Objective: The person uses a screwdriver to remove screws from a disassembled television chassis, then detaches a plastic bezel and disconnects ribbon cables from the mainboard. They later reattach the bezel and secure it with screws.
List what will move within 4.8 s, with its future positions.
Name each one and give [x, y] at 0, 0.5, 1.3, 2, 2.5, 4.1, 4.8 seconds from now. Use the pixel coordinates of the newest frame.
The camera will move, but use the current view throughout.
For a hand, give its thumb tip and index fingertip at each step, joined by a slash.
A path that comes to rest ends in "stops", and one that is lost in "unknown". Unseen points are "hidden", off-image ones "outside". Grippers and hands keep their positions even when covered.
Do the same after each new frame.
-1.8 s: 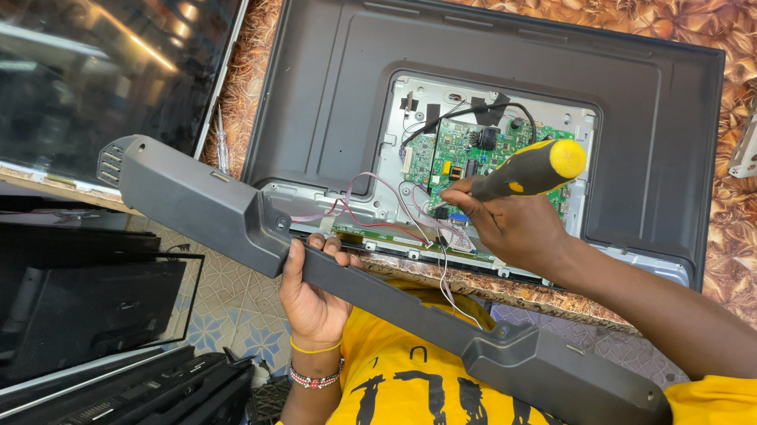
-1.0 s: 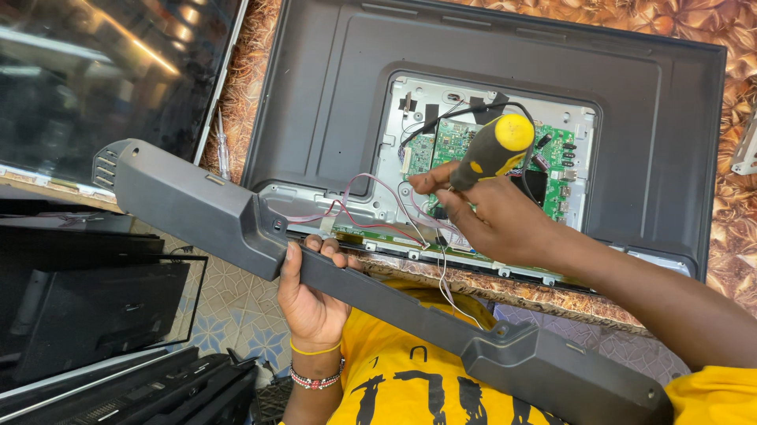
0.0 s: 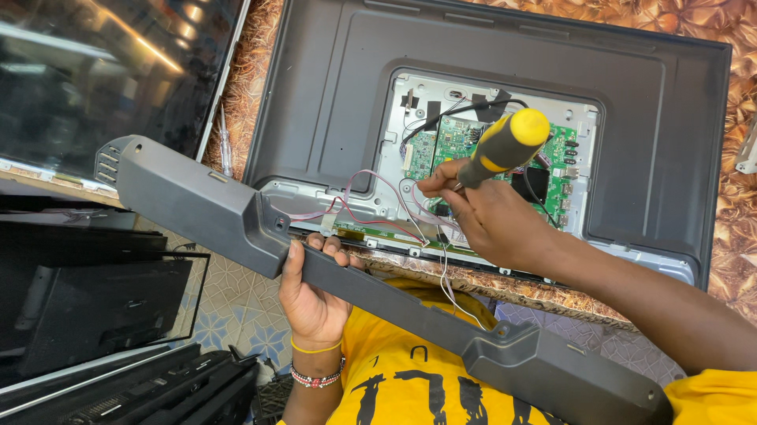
yellow and black screwdriver: [494, 153] [529, 139] [550, 172] [382, 157] [375, 178] outside [727, 210]
long dark gray plastic bezel cover: [367, 292] [369, 291] [372, 282] [383, 282] [399, 288] [402, 283] [418, 274]
thin pink ribbon cable: [435, 222] [435, 222] hidden hidden hidden [502, 276] [526, 270]
left hand: [295, 244]/[313, 244] [302, 242]/[326, 236] [333, 243]/[381, 216] [342, 247]/[386, 219] [350, 248]/[385, 225] [364, 247]/[398, 231] [375, 231]/[401, 241]
right hand: [447, 190]/[430, 179] [453, 183]/[438, 173] [428, 207]/[416, 195] [410, 224]/[394, 205] [411, 232]/[410, 230] outside/[749, 129] [727, 241]/[740, 245]

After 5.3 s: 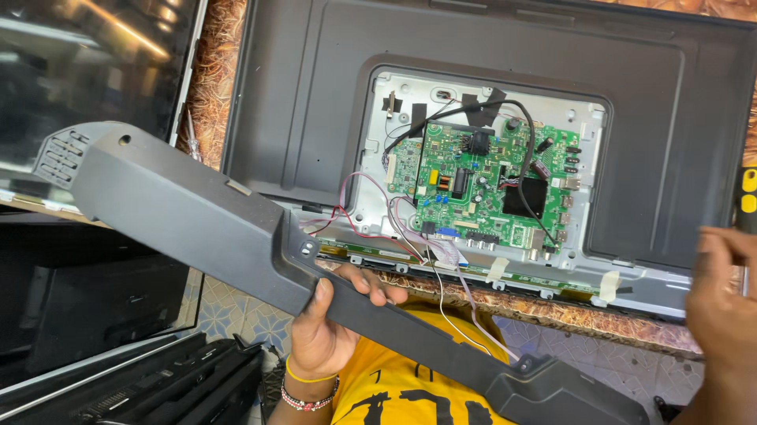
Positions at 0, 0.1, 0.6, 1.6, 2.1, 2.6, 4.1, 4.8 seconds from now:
long dark gray plastic bezel cover: [361, 314] [360, 312] [343, 311] outside outside outside outside outside
thin pink ribbon cable: [471, 301] [468, 297] [452, 299] [435, 350] [447, 340] [454, 335] [434, 345] [399, 356]
left hand: [326, 278]/[364, 289] [328, 276]/[366, 288] [307, 278]/[347, 288] outside unknown
right hand: [670, 239]/[663, 233] [579, 253]/[585, 240] [467, 250]/[473, 230] [466, 247]/[471, 233] [465, 249]/[465, 234] [477, 247]/[459, 249] [409, 287]/[433, 240] [402, 283]/[427, 240]

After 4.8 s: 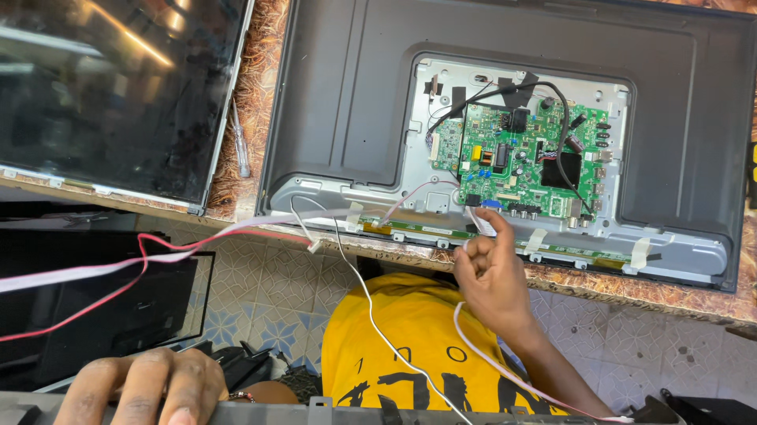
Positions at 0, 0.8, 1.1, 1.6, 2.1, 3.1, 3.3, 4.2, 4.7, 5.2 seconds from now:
long dark gray plastic bezel cover: [296, 414] [291, 414] [289, 419] [282, 422] [288, 411] [284, 414] [280, 417] [270, 394] [485, 323] [665, 403]
thin pink ribbon cable: [459, 321] [545, 330] [554, 329] [486, 312] [478, 326] [498, 304] [495, 306] [447, 331] [552, 392] outside
left hand: outside [71, 421]/[79, 422] outside outside outside/[96, 418] outside/[95, 420] outside/[92, 424] [77, 395]/[153, 373] [501, 308]/[519, 324] outside
right hand: [458, 251]/[479, 211] [466, 214]/[482, 199] [462, 209]/[467, 190] [447, 234]/[443, 219] [462, 258]/[460, 201] [457, 213]/[449, 197] [472, 205]/[458, 207] [516, 354]/[470, 356] outside/[553, 424] outside

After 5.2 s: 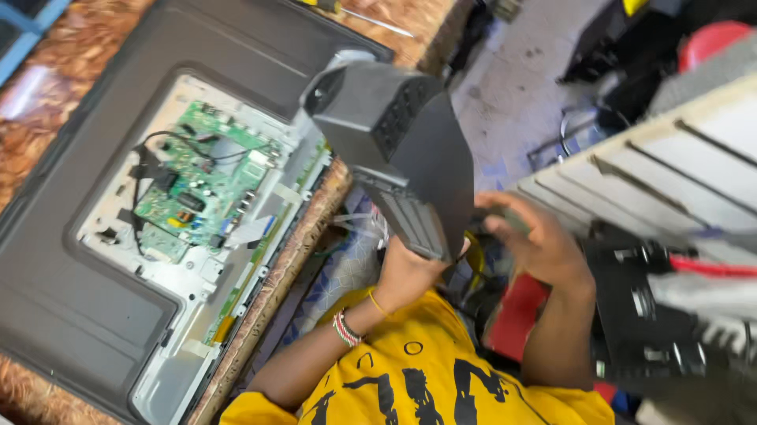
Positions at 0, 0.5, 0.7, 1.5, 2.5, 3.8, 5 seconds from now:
long dark gray plastic bezel cover: [396, 165] [492, 401] [469, 419] [486, 378] [511, 198] [570, 204] [578, 207]
thin pink ribbon cable: [413, 321] [476, 351] [471, 378] [498, 379] hidden hidden hidden
left hand: [459, 242]/[448, 219] [440, 367]/[466, 356] [424, 380]/[450, 372] [410, 339]/[406, 321] [337, 319]/[337, 320] [330, 318]/[330, 322] [330, 325]/[330, 328]
right hand: [489, 225]/[477, 198] [476, 424]/[561, 397] outside [469, 391]/[526, 392] [517, 202]/[535, 184] [541, 198]/[570, 190] [541, 196]/[576, 196]

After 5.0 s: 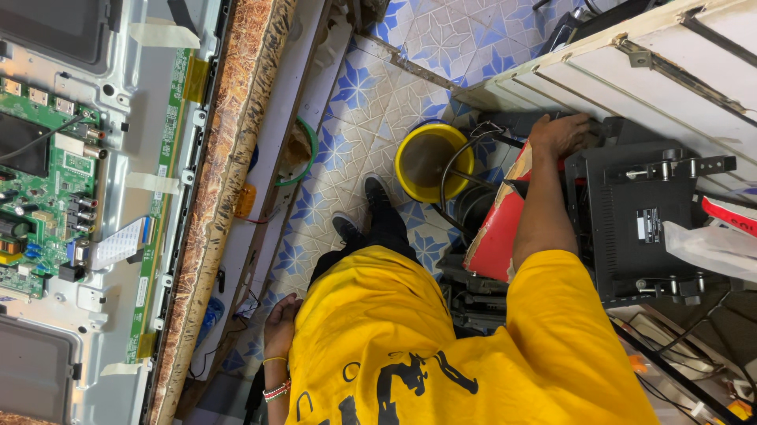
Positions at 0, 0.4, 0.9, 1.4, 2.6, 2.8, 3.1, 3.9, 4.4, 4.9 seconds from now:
yellow and black screwdriver: hidden hidden outside outside outside outside outside [224, 30] [208, 77] [180, 65]
long dark gray plastic bezel cover: [591, 130] [568, 135] hidden hidden hidden hidden hidden hidden hidden hidden
left hand: [293, 299]/[297, 297] [285, 302]/[293, 298] [261, 319]/[267, 296] [171, 410]/[197, 351] [113, 290]/[149, 226] [96, 315]/[131, 248] [141, 307]/[162, 242] [117, 334]/[159, 261] outside outside
right hand: [547, 115]/[592, 114] [531, 109]/[580, 115] [287, 250]/[287, 237] unknown

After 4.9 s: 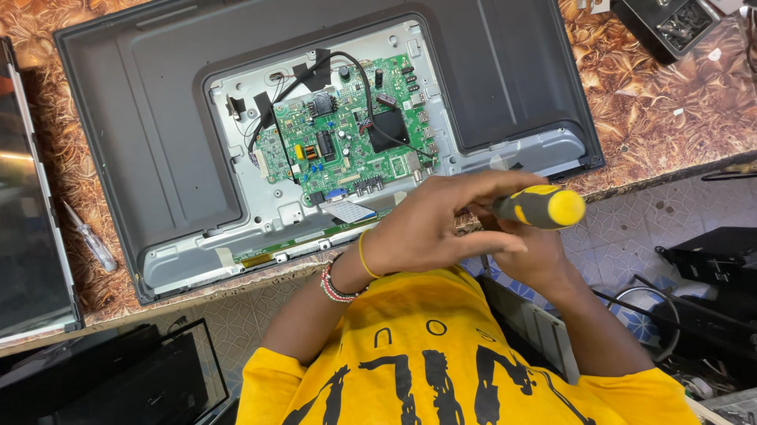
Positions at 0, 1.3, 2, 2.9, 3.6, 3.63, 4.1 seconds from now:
yellow and black screwdriver: [530, 207] [571, 202] [585, 220] [513, 230] [470, 269] [471, 265] [468, 260]
left hand: [526, 247]/[539, 173] [480, 252]/[461, 217] [418, 234]/[439, 259] [381, 233]/[394, 240] [466, 251]/[450, 235] [470, 263]/[456, 224] [468, 259]/[440, 233]
right hand: [490, 227]/[486, 211] [496, 206]/[490, 193] [482, 235]/[475, 229] [431, 224]/[419, 214] [430, 259]/[424, 249] [432, 259]/[426, 249] [433, 253]/[425, 245]

